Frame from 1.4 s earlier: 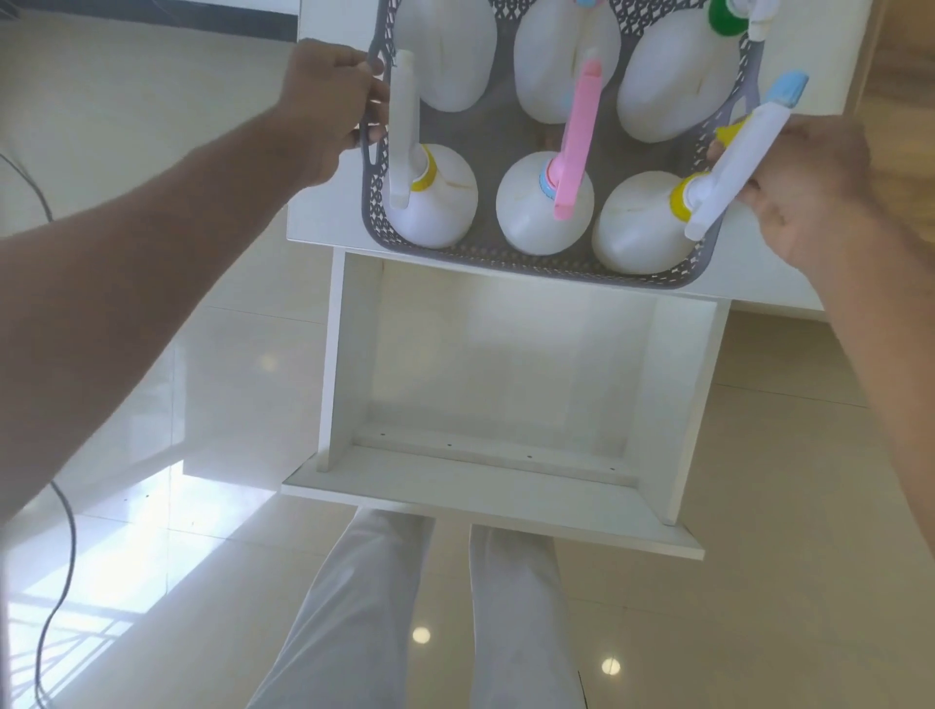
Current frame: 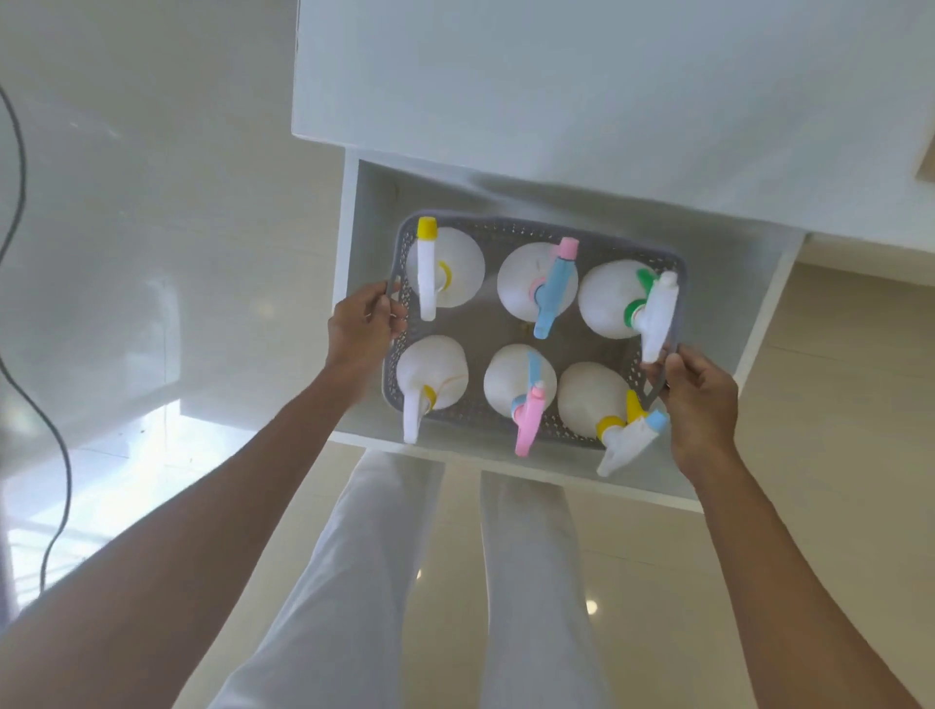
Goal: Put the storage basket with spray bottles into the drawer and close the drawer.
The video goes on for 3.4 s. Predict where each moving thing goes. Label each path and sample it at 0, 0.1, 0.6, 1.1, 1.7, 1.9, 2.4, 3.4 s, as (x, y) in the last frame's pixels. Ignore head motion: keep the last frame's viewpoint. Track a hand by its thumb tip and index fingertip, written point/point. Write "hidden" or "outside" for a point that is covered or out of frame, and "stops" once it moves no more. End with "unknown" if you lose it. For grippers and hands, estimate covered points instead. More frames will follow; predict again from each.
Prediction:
gray basket with spray bottles: (529, 333) (529, 327) (531, 317) (532, 317) (552, 318) stops
white drawer: (548, 351) (548, 351) (548, 351) (548, 351) (548, 351) (548, 351) (555, 334) (569, 257)
left hand: (375, 305)/(399, 298) (390, 297)/(411, 290) (412, 295)/(430, 290) (425, 298)/(418, 292) (459, 483)/(470, 423) (448, 510)/(455, 444) (461, 497)/(450, 421) (491, 359)/(495, 286)
right hand: (670, 361)/(659, 346) (658, 357)/(641, 344) (636, 340)/(620, 331) (642, 355)/(633, 345) (545, 507)/(549, 460) (522, 521)/(534, 472) (521, 496)/(539, 448) (545, 374)/(574, 300)

